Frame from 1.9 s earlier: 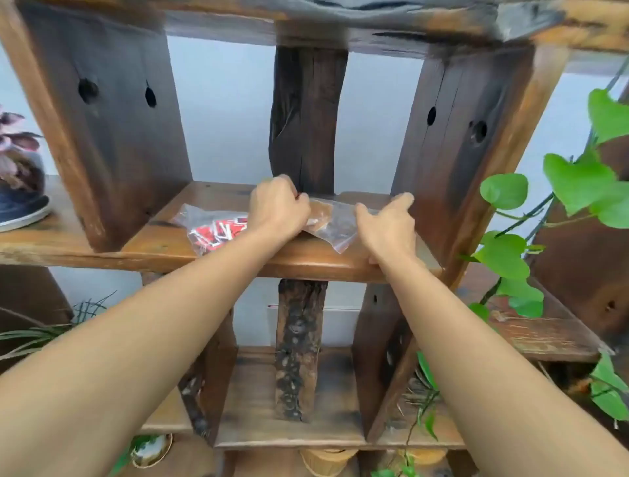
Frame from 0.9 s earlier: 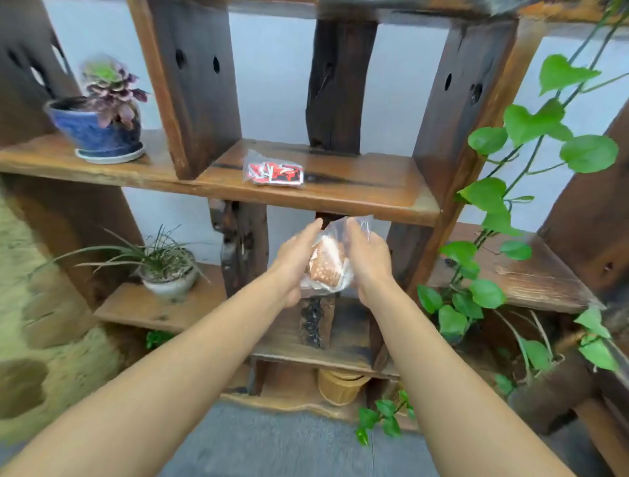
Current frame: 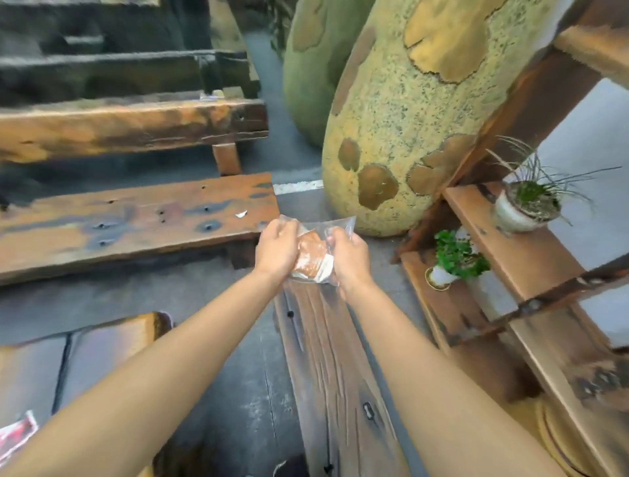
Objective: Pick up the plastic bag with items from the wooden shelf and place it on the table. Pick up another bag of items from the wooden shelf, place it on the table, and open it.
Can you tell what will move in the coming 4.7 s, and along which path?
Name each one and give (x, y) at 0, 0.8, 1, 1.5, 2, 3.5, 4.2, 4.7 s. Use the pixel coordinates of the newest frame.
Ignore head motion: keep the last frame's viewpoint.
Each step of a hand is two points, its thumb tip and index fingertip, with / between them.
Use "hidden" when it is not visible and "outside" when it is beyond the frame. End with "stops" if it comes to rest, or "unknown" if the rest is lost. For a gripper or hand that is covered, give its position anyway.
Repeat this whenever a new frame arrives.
clear zip bag for brown packets: (314, 251) (20, 458) outside outside outside hidden hidden hidden
bunch of brown and white packets: (312, 256) (20, 467) outside outside outside hidden hidden hidden
left hand: (296, 223)/(301, 235) outside outside outside outside (472, 413)/(448, 405) outside outside
right hand: (329, 234)/(325, 245) (15, 410)/(58, 405) outside outside outside (498, 423)/(489, 430) outside outside

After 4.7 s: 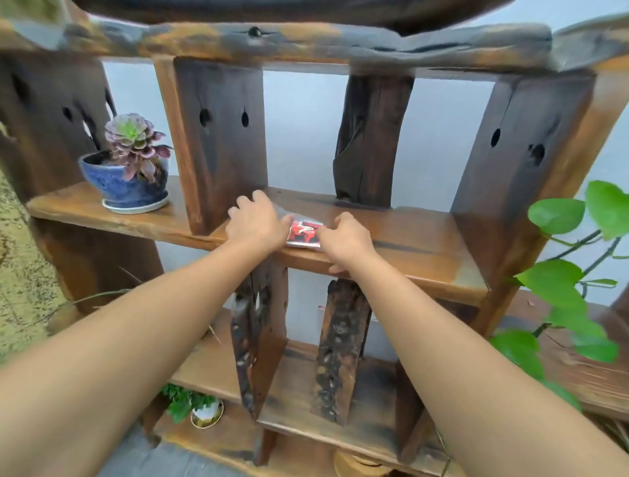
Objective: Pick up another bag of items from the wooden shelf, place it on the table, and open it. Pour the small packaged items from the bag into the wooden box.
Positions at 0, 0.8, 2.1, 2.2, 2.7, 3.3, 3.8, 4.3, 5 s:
clear zip bag for red packets: (300, 229) (278, 304) hidden hidden hidden hidden hidden hidden hidden
bunch of red packets: (304, 233) (288, 323) hidden hidden hidden hidden hidden hidden hidden
left hand: (291, 213)/(260, 206) (295, 311)/(293, 301) unknown
right hand: (319, 227)/(332, 220) (290, 316)/(294, 315) unknown

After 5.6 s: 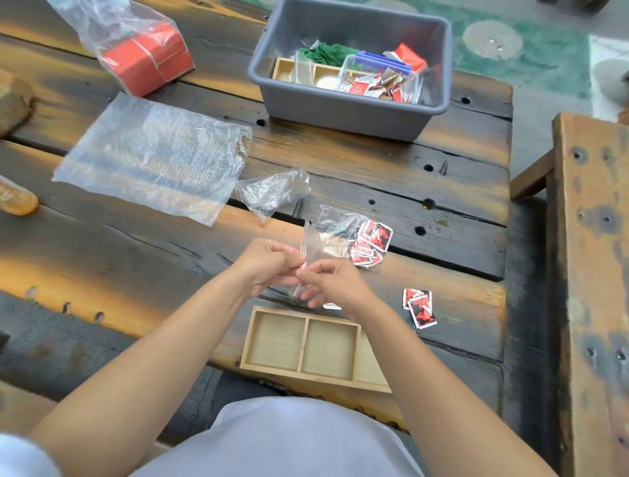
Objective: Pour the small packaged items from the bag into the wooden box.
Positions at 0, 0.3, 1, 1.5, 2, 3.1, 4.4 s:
clear zip bag for brown packets: (306, 266) (304, 273) (315, 279) (320, 281) (320, 278) (320, 280) (365, 347)
bunch of brown and white packets: hidden hidden hidden hidden hidden (312, 287) (364, 331)
left hand: (303, 262)/(303, 261) (300, 271)/(303, 270) (316, 263)/(314, 271) (312, 276)/(317, 271) (317, 284)/(319, 277) (289, 257)/(292, 248) (333, 336)/(382, 310)
right hand: (295, 274)/(299, 279) (302, 278)/(298, 288) (316, 279)/(317, 288) (316, 278)/(322, 282) (317, 263)/(324, 273) (355, 282)/(350, 284) (384, 320)/(355, 320)

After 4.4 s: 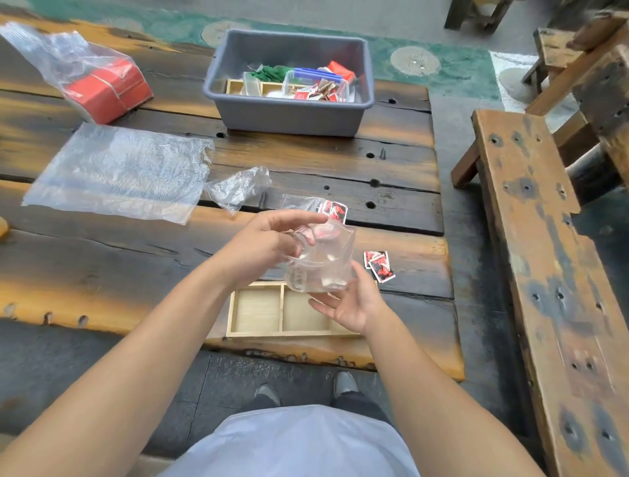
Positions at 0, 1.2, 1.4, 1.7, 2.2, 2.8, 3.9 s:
clear zip bag for brown packets: (321, 260) (365, 284) (370, 287) (370, 287) (364, 282) (378, 281) (402, 256)
bunch of brown and white packets: (329, 276) (350, 282) (354, 294) (353, 307) (344, 312) (351, 307) (351, 307)
left hand: (295, 253)/(328, 223) (335, 313)/(336, 311) (341, 312)/(332, 309) (331, 315)/(330, 312) (330, 316)/(333, 318) (329, 318)/(332, 320) (326, 321)/(330, 318)
right hand: (341, 258)/(320, 268) (386, 263)/(386, 258) (385, 262)/(386, 254) (372, 264)/(370, 260) (369, 256)/(382, 279) (380, 251)/(392, 271) (439, 247)/(426, 248)

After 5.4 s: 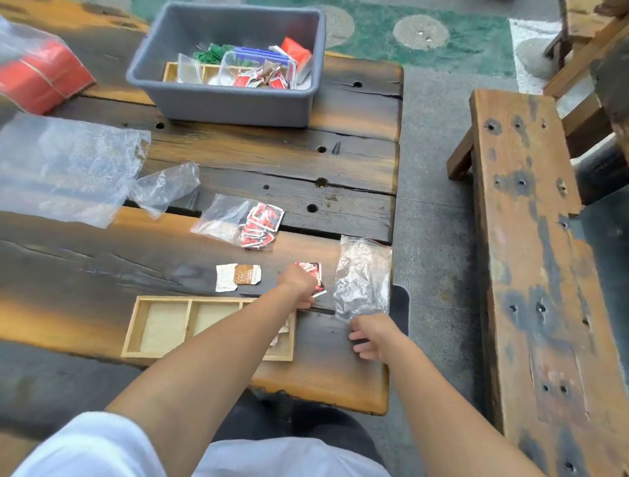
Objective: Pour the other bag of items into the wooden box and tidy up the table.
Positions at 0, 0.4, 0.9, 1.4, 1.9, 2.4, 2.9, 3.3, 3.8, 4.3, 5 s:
clear zip bag for red packets: (239, 221) (239, 221) (234, 213) (233, 218) (216, 217) (223, 243) (230, 270) (203, 256) (186, 312) (195, 379) (201, 331)
bunch of red packets: (260, 225) (260, 225) (276, 220) (258, 229) (232, 246) (242, 268) (235, 275) (206, 273) (210, 339) (212, 389) (215, 330)
left hand: (313, 281)/(313, 282) (222, 248)/(232, 251) (200, 212)/(199, 212) (214, 210)/(217, 207) (221, 213)/(221, 210) (213, 222)/(211, 226) (186, 238)/(190, 235) (166, 221)/(173, 213) (155, 250)/(159, 245) (184, 314)/(185, 326) (193, 313)/(191, 312)
right hand: (352, 327)/(354, 329) (273, 256)/(272, 260) (227, 216)/(244, 202) (237, 216)/(240, 212) (212, 199)/(213, 204) (235, 223)/(228, 229) (268, 234)/(274, 246) (244, 263)/(238, 225) (202, 318)/(206, 331) (207, 383)/(190, 405) (195, 325)/(189, 363)

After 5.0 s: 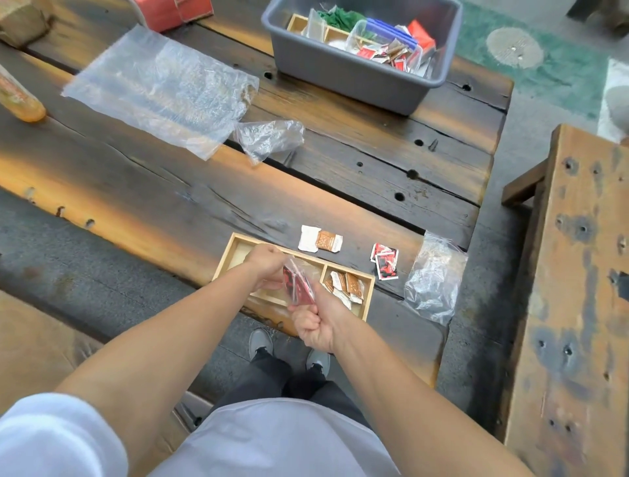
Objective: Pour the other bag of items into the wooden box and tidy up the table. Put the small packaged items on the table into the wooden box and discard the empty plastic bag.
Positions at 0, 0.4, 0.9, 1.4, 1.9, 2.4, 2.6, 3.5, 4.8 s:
clear zip bag for red packets: (298, 280) (300, 271) (318, 252) (320, 232) (359, 241) (450, 274) (456, 281) (428, 281) (428, 277)
left hand: (289, 262)/(287, 260) (294, 255)/(290, 253) (288, 246)/(290, 249) (318, 217)/(318, 224) (354, 230)/(352, 214) (443, 258)/(438, 241) (450, 263)/(447, 250) (398, 262)/(406, 253) (290, 208)/(253, 182)
right hand: (302, 274)/(291, 305) (309, 261)/(287, 303) (328, 234)/(299, 279) (304, 249)/(329, 253) (366, 258)/(371, 263) (466, 288)/(473, 294) (476, 294)/(485, 297) (457, 276)/(455, 274) (383, 270)/(379, 260)

